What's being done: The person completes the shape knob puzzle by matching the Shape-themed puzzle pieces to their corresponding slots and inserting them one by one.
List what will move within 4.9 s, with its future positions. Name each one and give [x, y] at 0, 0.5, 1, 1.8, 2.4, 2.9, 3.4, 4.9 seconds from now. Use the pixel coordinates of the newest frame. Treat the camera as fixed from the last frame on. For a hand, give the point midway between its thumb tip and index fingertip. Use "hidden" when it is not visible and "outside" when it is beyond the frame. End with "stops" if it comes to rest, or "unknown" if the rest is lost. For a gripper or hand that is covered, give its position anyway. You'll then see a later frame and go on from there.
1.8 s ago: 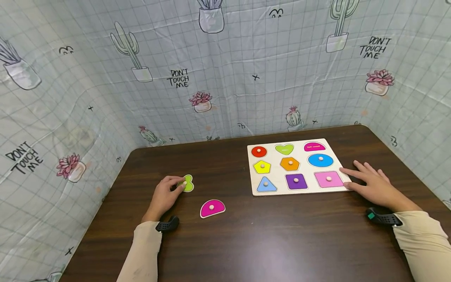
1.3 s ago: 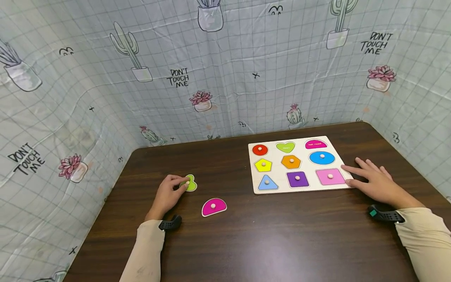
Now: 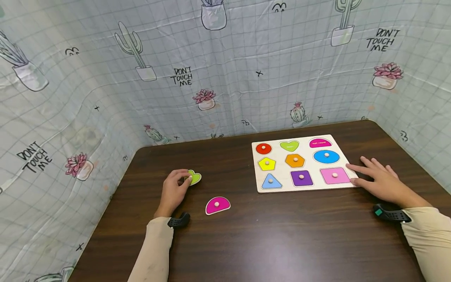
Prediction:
green heart puzzle piece: [192, 177] [208, 167] [224, 160] [249, 152] [266, 147] [280, 146] [289, 145] [290, 145]
left hand: [194, 176] [209, 167] [225, 159] [250, 150] [267, 146] [281, 144] [289, 144] [292, 145]

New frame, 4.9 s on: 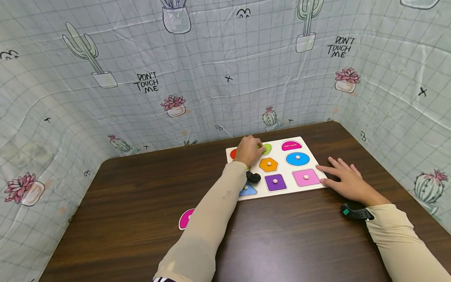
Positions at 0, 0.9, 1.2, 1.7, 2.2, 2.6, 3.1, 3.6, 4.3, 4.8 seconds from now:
magenta half-circle puzzle piece: [188, 219] [188, 219] [188, 219] [188, 219] [188, 219] [188, 219] [188, 219] [186, 219] [186, 209] [203, 197]
left hand: [265, 148] [254, 145] [238, 148] [228, 161] [217, 181] [204, 192] [194, 205] [193, 212] [194, 205] [209, 193]

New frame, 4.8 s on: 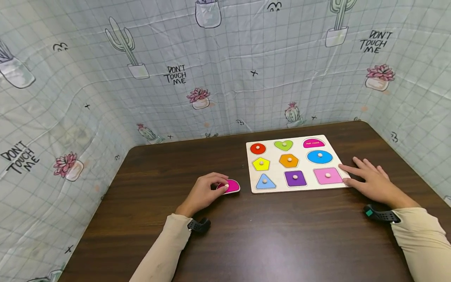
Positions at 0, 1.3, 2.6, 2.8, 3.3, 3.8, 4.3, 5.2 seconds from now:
magenta half-circle puzzle piece: [228, 186] [271, 150] [309, 142] [310, 144] [313, 144] stops
left hand: [230, 185] [270, 150] [305, 143] [308, 143] [311, 143] [312, 142] stops

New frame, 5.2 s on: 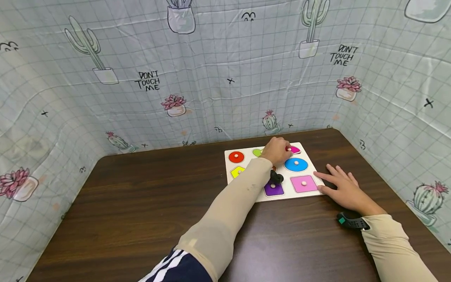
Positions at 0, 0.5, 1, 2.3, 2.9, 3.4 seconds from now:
left hand: [291, 150] [292, 150] [293, 150] [290, 149] [262, 151] [223, 157]

